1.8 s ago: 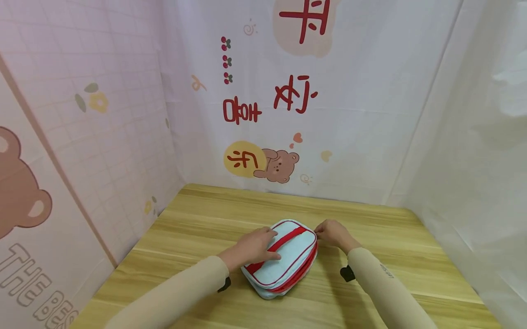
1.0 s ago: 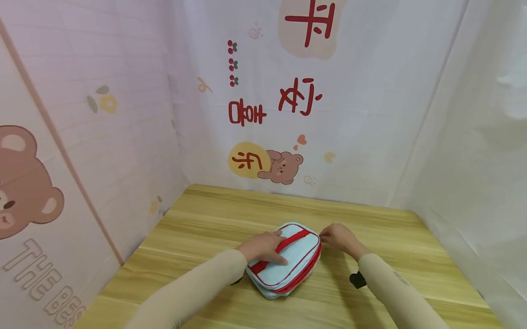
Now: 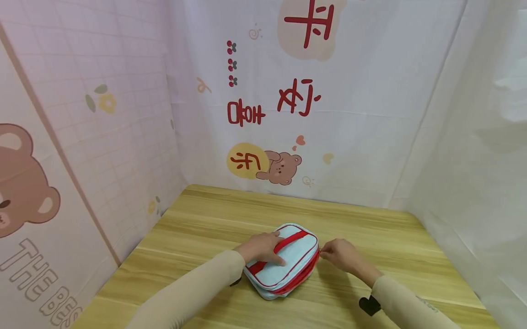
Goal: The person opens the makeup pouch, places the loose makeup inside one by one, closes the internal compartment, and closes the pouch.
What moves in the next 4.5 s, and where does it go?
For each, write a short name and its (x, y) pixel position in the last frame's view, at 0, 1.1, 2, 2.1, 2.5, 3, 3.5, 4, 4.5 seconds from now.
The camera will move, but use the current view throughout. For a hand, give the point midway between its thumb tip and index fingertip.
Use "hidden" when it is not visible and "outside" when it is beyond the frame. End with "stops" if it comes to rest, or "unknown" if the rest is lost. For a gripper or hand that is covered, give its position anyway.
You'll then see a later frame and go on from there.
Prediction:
left hand: (287, 253) (286, 253) (277, 247) (273, 248) (266, 261) (284, 245) (285, 250) stops
right hand: (322, 258) (304, 288) (313, 273) (315, 267) (314, 249) (314, 244) (316, 246) (322, 251) (329, 265)

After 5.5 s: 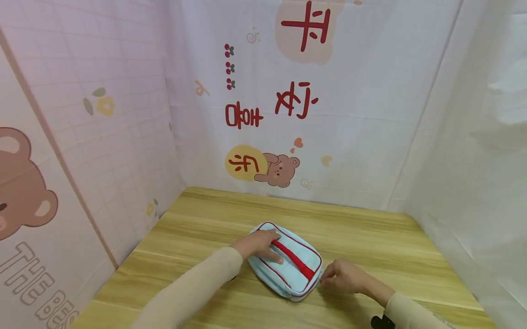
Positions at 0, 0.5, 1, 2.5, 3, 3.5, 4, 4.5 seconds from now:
left hand: (282, 250) (271, 254) (262, 259) (286, 255) (286, 256) (287, 256) (286, 255) (286, 246)
right hand: (323, 287) (327, 264) (317, 246) (319, 254) (325, 271) (323, 279) (321, 280) (318, 261)

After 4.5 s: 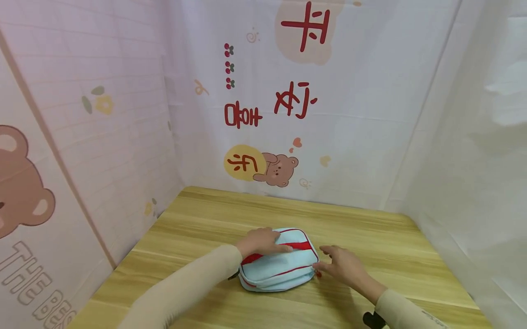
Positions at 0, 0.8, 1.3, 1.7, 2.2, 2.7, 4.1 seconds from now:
light blue makeup pouch with red strap: (279, 260) (275, 259) (278, 256) (282, 256) (283, 257) (283, 257) (288, 248)
left hand: (286, 245) (258, 247) (258, 252) (263, 263) (264, 236) (274, 225) (257, 237)
right hand: (317, 260) (305, 260) (310, 252) (313, 241) (306, 241) (291, 256) (317, 247)

